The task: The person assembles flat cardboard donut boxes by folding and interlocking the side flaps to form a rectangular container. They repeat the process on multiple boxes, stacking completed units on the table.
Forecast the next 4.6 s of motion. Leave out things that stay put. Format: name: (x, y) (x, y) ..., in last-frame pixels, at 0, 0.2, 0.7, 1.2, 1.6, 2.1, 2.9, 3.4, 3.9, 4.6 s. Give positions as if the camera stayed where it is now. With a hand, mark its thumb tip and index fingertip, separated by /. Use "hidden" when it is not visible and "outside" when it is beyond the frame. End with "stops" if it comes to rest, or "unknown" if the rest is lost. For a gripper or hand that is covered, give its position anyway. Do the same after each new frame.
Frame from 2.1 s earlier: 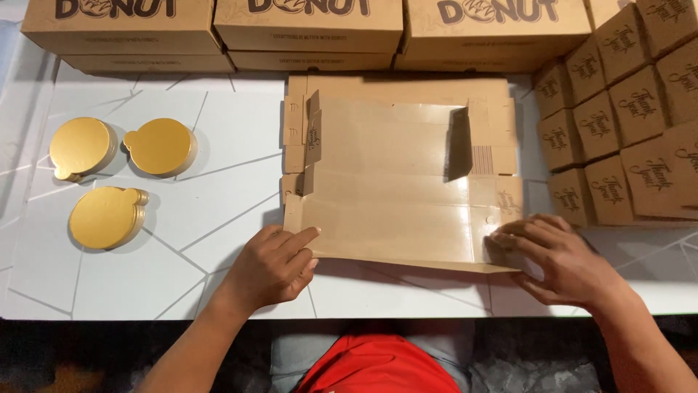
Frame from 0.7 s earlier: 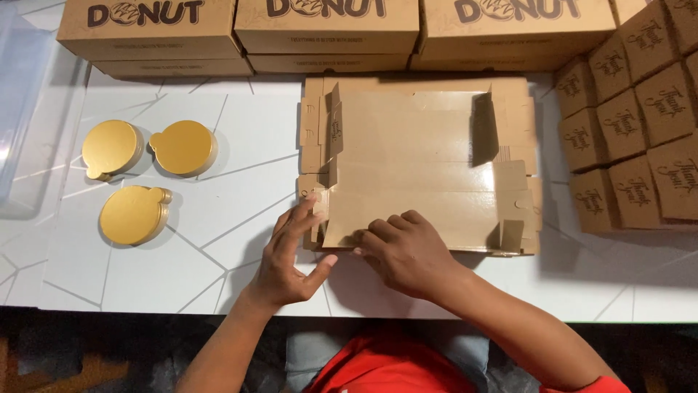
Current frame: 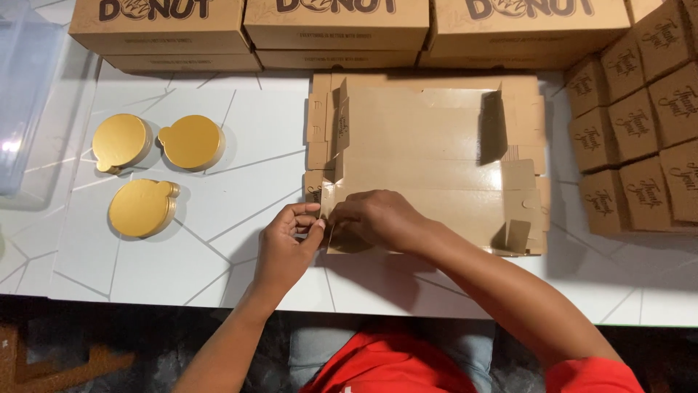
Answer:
brown cardboard donut box: (421, 171) (421, 168) (419, 166) (417, 166) (418, 163) (414, 164) (408, 153) stops
left hand: (319, 224)/(318, 210) (320, 223)/(319, 207) (322, 221)/(319, 210) (323, 221)/(320, 213) (330, 220)/(321, 204) (372, 248)/(362, 225) (476, 212)/(482, 195) (489, 201)/(496, 203) stops
right hand: (343, 227)/(333, 220) (343, 215)/(333, 213) (343, 213)/(331, 214) (346, 215)/(335, 217) (344, 208)/(336, 210) (450, 258)/(443, 232) (502, 234)/(503, 219) (538, 224)/(552, 206) (536, 205)/(543, 188) (521, 209)/(532, 196)

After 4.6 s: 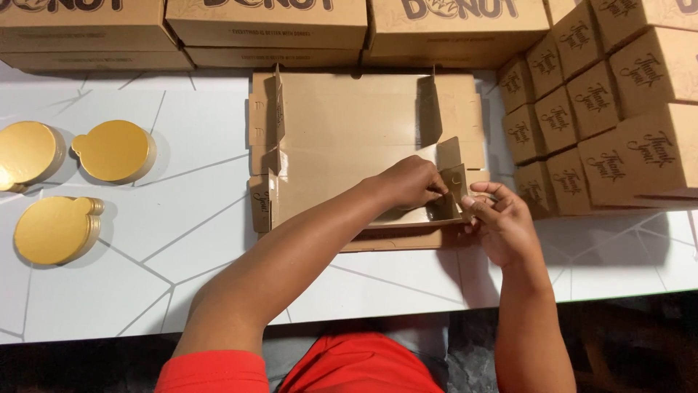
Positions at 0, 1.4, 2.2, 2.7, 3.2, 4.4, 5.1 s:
brown cardboard donut box: (360, 151) (361, 152) (366, 155) (369, 156) (376, 157) (381, 173) (379, 165)
left hand: (439, 196)/(446, 197) (442, 196)/(443, 191) (276, 136)/(260, 146) (288, 145)/(273, 119) (271, 174)/(277, 159) (265, 189)/(269, 165) (276, 181)/(260, 171)
right hand: (467, 201)/(476, 187) (455, 202)/(462, 199) (419, 198)/(418, 182) (314, 242)/(308, 214) (283, 224)/(296, 213) (289, 186)/(301, 180) (292, 184)/(301, 180)

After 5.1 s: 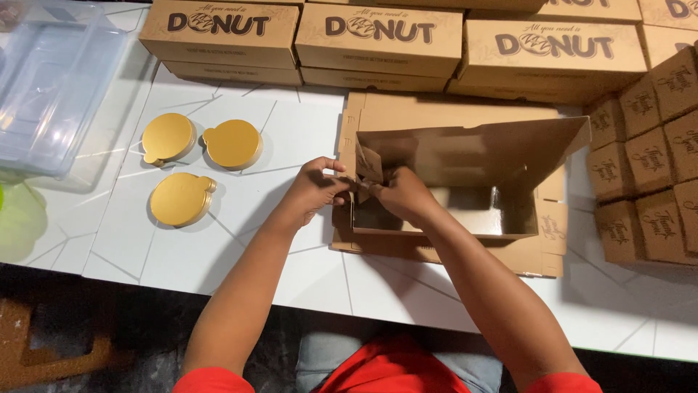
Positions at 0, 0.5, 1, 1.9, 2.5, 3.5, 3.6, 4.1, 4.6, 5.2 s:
brown cardboard donut box: (453, 180) (453, 177) (451, 181) (451, 178) (451, 178) (450, 177) (450, 178) (451, 178) (448, 199) (443, 213)
left hand: (356, 183)/(341, 173) (360, 183)/(344, 174) (361, 186)/(346, 174) (356, 188)/(345, 176) (361, 187)/(343, 175) (348, 193)/(342, 173) (348, 193)/(343, 171) (366, 188)/(349, 177) (353, 191)/(347, 176) (337, 193)/(341, 190)
right hand: (371, 186)/(376, 185) (369, 179)/(371, 188) (373, 188)/(376, 186) (367, 186)/(375, 205) (367, 188)/(369, 191) (360, 194)/(362, 192) (361, 196)/(361, 192) (367, 192)/(361, 187) (375, 212)/(372, 200) (510, 227)/(528, 243)

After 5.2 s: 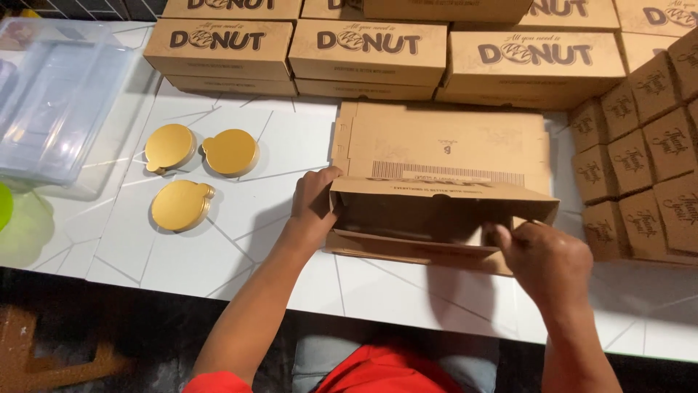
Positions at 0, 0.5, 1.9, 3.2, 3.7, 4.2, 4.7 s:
brown cardboard donut box: (431, 215) (426, 208) (418, 193) (409, 199) stops
left hand: (329, 197)/(333, 195) (301, 202)/(293, 174) (479, 221)/(473, 219) (485, 216)/(467, 229) (483, 215)/(464, 228) (492, 218)/(466, 236) (483, 218)/(467, 228)
right hand: (496, 228)/(514, 243) (520, 214)/(517, 211) (510, 150)/(517, 188) (500, 221)/(501, 226) (501, 222)/(501, 225) (497, 220)/(497, 225) (490, 217)/(496, 226)

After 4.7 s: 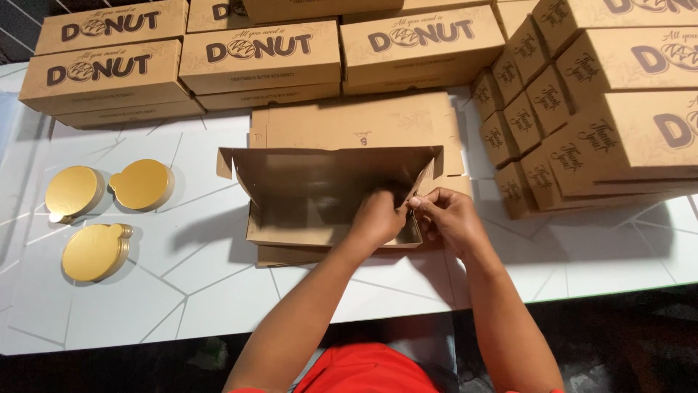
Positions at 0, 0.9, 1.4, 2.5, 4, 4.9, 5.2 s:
brown cardboard donut box: (333, 196) (345, 203) (346, 212) (353, 180) (354, 211) (355, 214) (346, 207)
left hand: (404, 204)/(394, 215) (321, 223)/(334, 214) (264, 207)/(259, 203) (247, 197)/(255, 211) (302, 246)/(315, 194) (277, 253)/(302, 209) (280, 225)/(273, 169)
right hand: (411, 201)/(419, 208) (417, 205)/(422, 192) (417, 222)/(420, 176) (446, 179)/(452, 195) (334, 244)/(325, 199) (425, 244)/(417, 197) (391, 200)/(382, 173)

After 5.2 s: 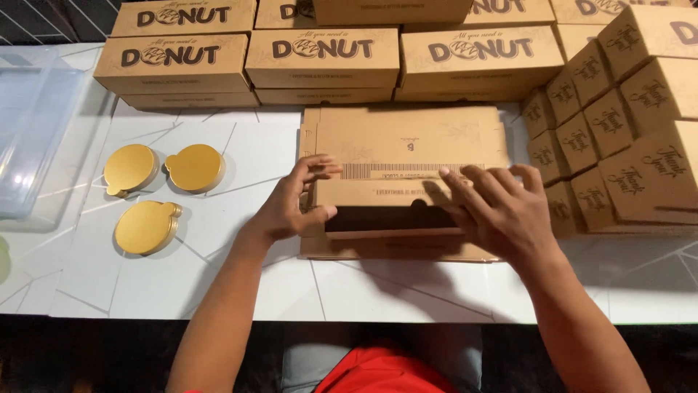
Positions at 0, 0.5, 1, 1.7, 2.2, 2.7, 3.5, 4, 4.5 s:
brown cardboard donut box: (401, 205) (407, 174) (400, 177) (400, 175) (414, 186) (415, 187) (410, 184) (410, 179) (417, 187)
left hand: (334, 216)/(332, 162) (325, 171)/(314, 145) (326, 174)/(314, 145) (319, 174)/(320, 150) (330, 184)/(327, 169) (326, 184)/(327, 178) (330, 187)/(330, 183) (337, 194)/(330, 179) (336, 186)/(333, 185)
right hand: (446, 203)/(442, 175) (409, 121)/(390, 111) (370, 128)/(357, 124) (351, 146)/(342, 157) (345, 197)/(357, 195) (343, 198)/(345, 204) (341, 194)/(340, 205) (351, 194)/(342, 198) (342, 185)/(350, 182)

